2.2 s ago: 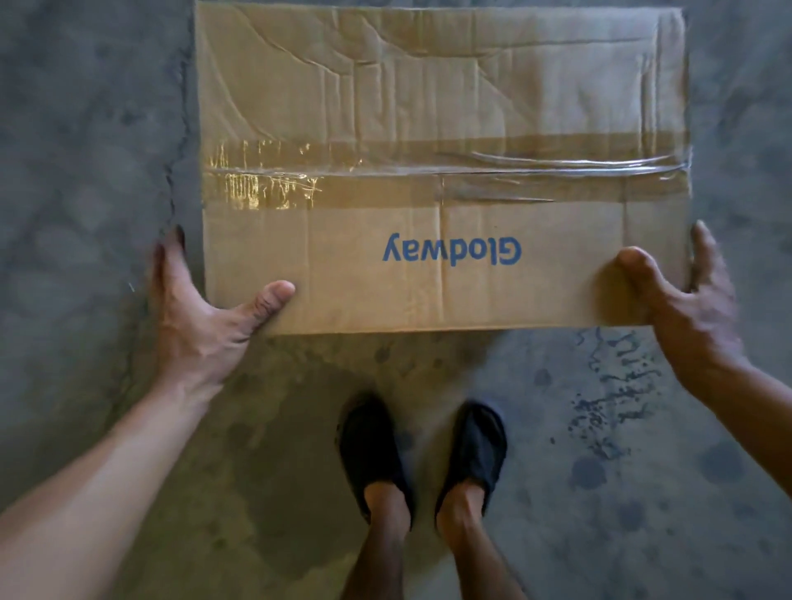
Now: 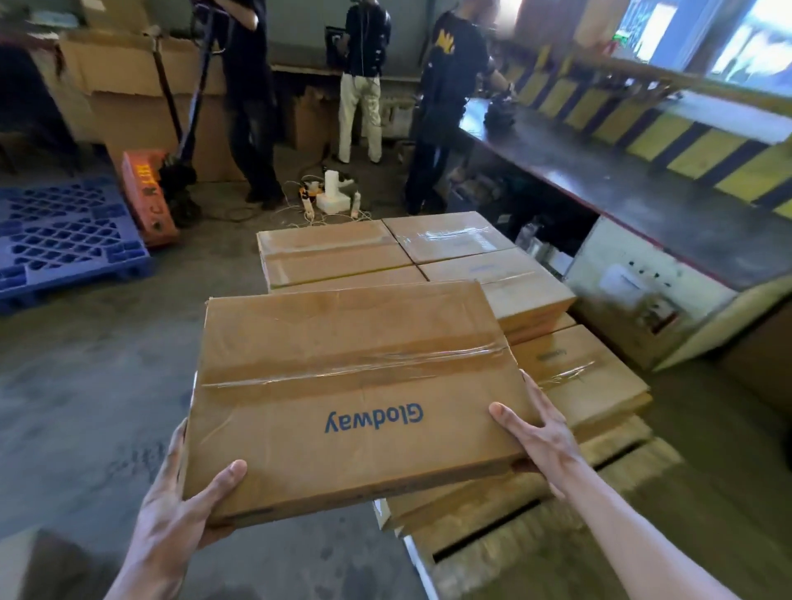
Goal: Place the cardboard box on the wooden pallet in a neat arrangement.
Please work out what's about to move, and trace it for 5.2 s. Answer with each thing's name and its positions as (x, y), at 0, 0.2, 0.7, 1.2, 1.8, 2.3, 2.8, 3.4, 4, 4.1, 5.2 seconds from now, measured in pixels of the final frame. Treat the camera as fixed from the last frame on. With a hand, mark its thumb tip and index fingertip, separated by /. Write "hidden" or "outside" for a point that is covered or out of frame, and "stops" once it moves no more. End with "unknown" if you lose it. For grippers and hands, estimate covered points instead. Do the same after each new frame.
Glodway cardboard box with creased top: (353, 396) (468, 400) (578, 369) (556, 361) (552, 364) (551, 363) (551, 361) (560, 359) stops
Glodway KB-2041 cardboard box: (37, 569) (37, 569) (37, 569) (37, 569) (37, 569) (37, 569) (37, 569) (37, 569) (37, 569) (37, 569) outside
left hand: (244, 464)/(199, 415) (412, 443)/(362, 399) (568, 396)/(516, 376) (556, 389)/(512, 376) (556, 388)/(512, 373) (554, 388)/(510, 375) (552, 391)/(506, 378) (488, 424)/(447, 419) outside outside outside
right hand: (491, 414)/(516, 369) (604, 406)/(610, 371) (679, 343)/(662, 336) (640, 344)/(629, 339) (629, 351)/(624, 341) (630, 351)/(624, 340) (629, 351)/(627, 341) (553, 381)/(542, 364) outside/(158, 590) outside/(111, 577) (1, 561)/(26, 533)

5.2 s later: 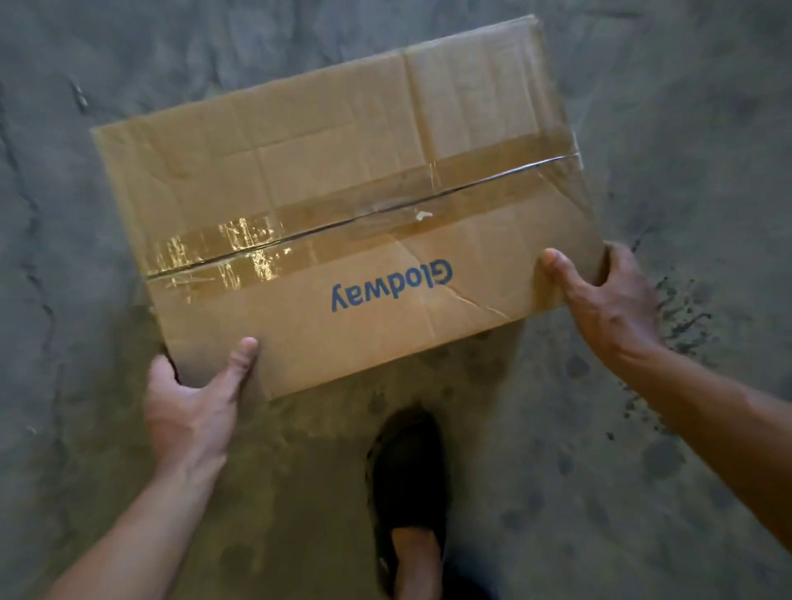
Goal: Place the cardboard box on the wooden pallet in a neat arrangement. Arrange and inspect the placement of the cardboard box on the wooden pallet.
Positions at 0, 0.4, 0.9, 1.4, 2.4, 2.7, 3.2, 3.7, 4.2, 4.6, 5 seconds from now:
left hand: (252, 337)/(204, 345) (181, 344)/(153, 319) unknown
right hand: (549, 250)/(584, 248) (591, 218)/(607, 210) unknown

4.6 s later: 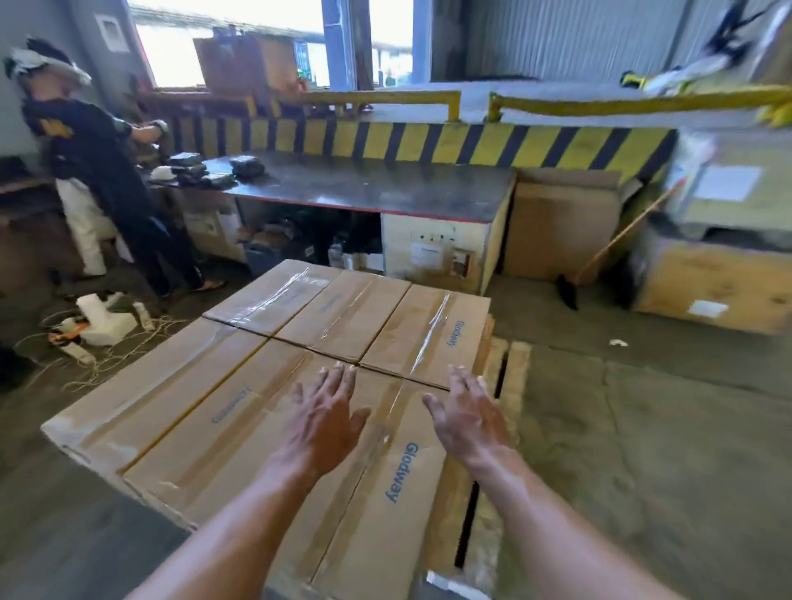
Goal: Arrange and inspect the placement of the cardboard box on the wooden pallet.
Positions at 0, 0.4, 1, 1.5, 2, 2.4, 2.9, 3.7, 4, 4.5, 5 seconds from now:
Glodway KB-2041 cardboard box: (353, 482) (353, 482) (353, 482) (353, 482) (353, 482) (353, 482) (373, 515) (386, 460) (388, 451) (390, 444) (384, 449)
left hand: (366, 400)/(348, 355) (299, 575)/(299, 491) outside outside outside/(335, 599) outside/(351, 557) (369, 586)/(373, 546) (381, 549)/(382, 514) (388, 543)/(383, 508) stops
right hand: (426, 390)/(452, 361) (406, 588)/(454, 534) outside outside/(274, 593) outside/(290, 586) outside/(308, 589) (294, 599)/(300, 580) (332, 516)/(341, 499) (341, 501)/(349, 483) (348, 490)/(361, 468) (355, 486)/(358, 469)

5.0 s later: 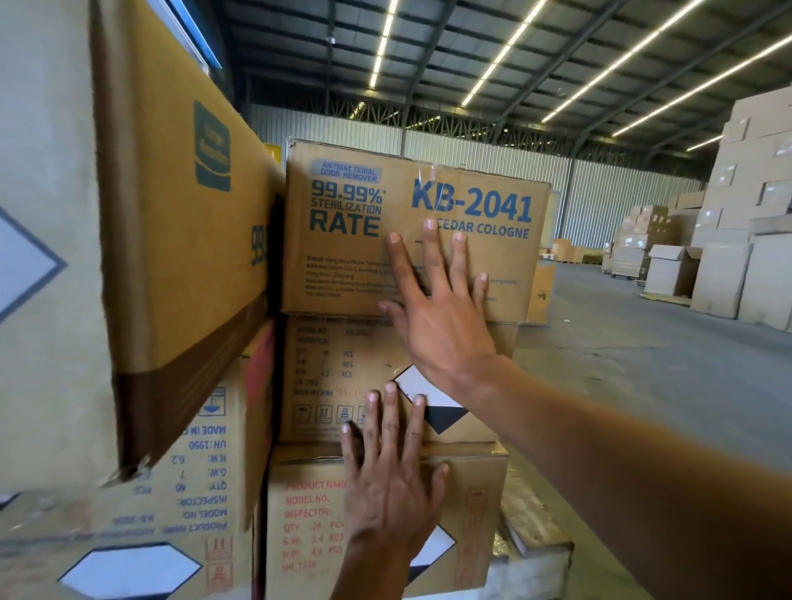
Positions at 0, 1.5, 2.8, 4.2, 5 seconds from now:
Glodway KB-2041 cardboard box: (412, 235) (356, 237) stops
Glodway cardboard box with diamond label: (124, 235) outside (95, 207) (133, 215) (137, 204)
left hand: (439, 469)/(410, 400) (65, 592)/(70, 497) (130, 503)/(120, 422) (129, 510)/(129, 428) outside
right hand: (382, 299)/(395, 235) outside outside (70, 264)/(80, 174) unknown

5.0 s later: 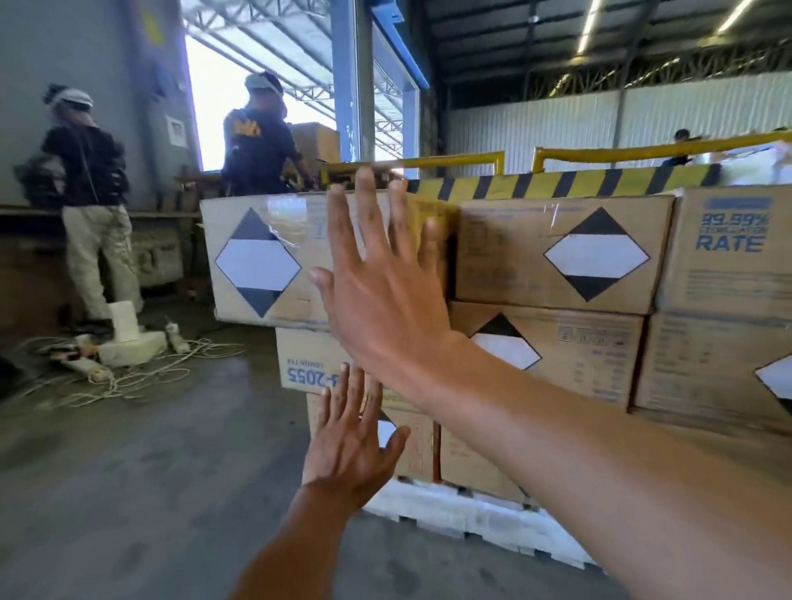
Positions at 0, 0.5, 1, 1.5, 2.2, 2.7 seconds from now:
yellow-edged cardboard box with diamond label: (316, 260) (312, 253) (333, 243) (347, 240) (364, 237) (369, 234)
KB-2055 Lemon Tea cardboard box: (324, 365) (327, 362) (333, 338) (338, 330) (343, 329) (351, 329)
left hand: (406, 423)/(377, 376) (364, 404)/(359, 358) (376, 385)/(373, 346) (379, 380)/(378, 344) (382, 383)/(379, 346) (384, 386)/(386, 350)
right hand: (317, 262)/(340, 179) (280, 284)/(277, 224) (309, 276)/(302, 231) (328, 268)/(321, 229) (349, 262)/(342, 229) (352, 264)/(347, 230)

